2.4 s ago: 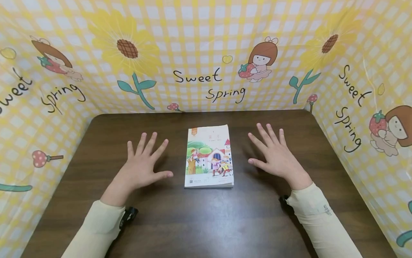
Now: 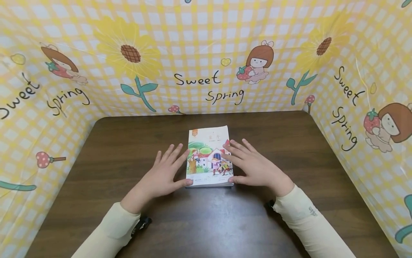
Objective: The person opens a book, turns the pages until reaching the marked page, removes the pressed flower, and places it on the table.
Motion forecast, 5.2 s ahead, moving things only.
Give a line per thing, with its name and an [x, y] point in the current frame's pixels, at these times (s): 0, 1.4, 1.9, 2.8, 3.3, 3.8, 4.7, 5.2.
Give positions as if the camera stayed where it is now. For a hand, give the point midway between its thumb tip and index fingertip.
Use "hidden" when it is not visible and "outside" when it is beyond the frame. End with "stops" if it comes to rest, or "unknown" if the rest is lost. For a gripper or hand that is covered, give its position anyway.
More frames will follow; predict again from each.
illustrated paperback book: [209, 157] [210, 157] [210, 157] [207, 157] [199, 157] [191, 159] stops
left hand: [185, 165] [211, 173] [211, 172] [192, 159] [176, 163] [174, 169] [178, 171] [188, 173]
right hand: [218, 167] [221, 171] [221, 168] [221, 164] [218, 170] [215, 174] [220, 178] [223, 173]

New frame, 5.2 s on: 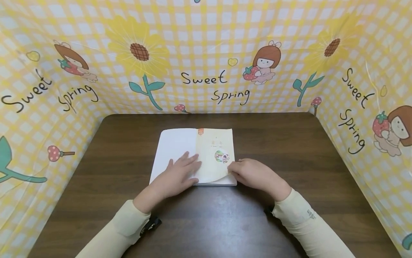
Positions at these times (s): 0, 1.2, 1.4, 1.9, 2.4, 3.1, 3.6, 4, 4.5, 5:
left hand: [193, 171] [193, 165] [190, 157] [183, 156] [181, 161] [186, 170] [192, 174] [196, 178] [196, 178] [194, 173]
right hand: [227, 173] [220, 156] [219, 159] [217, 167] [217, 175] [222, 176] [225, 173] [226, 168] [224, 166] [221, 158]

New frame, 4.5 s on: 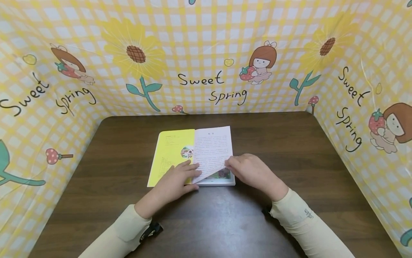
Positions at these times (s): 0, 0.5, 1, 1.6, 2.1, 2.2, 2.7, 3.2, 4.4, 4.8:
left hand: [194, 179] [192, 173] [182, 159] [183, 165] [184, 171] [185, 172] [189, 174] [192, 175] [181, 158] [181, 158]
right hand: [222, 166] [219, 158] [216, 166] [216, 176] [217, 176] [217, 176] [223, 178] [224, 170] [215, 168] [215, 173]

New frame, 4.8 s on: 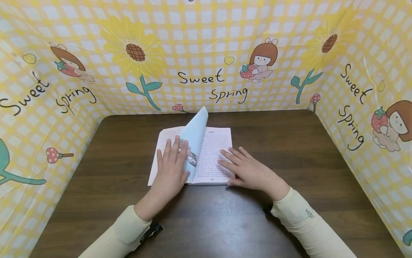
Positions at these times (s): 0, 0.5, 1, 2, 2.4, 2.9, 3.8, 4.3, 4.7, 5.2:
left hand: [182, 157] [184, 161] [179, 166] [190, 172] [194, 175] [191, 171] [180, 158] [181, 162] [183, 168] [187, 172]
right hand: [216, 172] [218, 174] [219, 174] [226, 168] [221, 163] [218, 161] [216, 167] [218, 172] unknown

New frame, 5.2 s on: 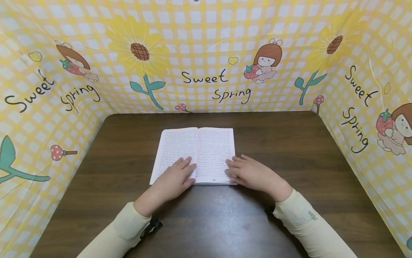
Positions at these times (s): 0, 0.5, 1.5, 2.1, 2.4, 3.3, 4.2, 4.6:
left hand: [189, 171] [192, 172] [194, 175] [187, 160] [186, 159] [185, 171] [192, 175] [193, 176]
right hand: [222, 176] [225, 176] [222, 165] [224, 156] [223, 161] [221, 175] [226, 178] [229, 170]

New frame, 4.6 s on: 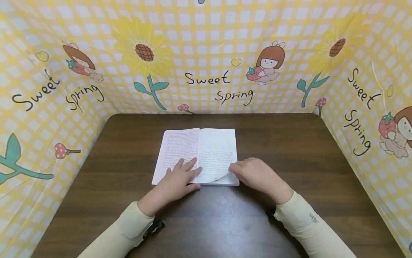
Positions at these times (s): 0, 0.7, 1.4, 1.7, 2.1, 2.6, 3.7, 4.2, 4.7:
left hand: [195, 176] [195, 173] [187, 160] [183, 156] [188, 162] [188, 168] [193, 171] [195, 177] [195, 177]
right hand: [231, 170] [224, 165] [222, 166] [222, 172] [222, 174] [222, 175] [228, 177] [230, 169] [224, 166]

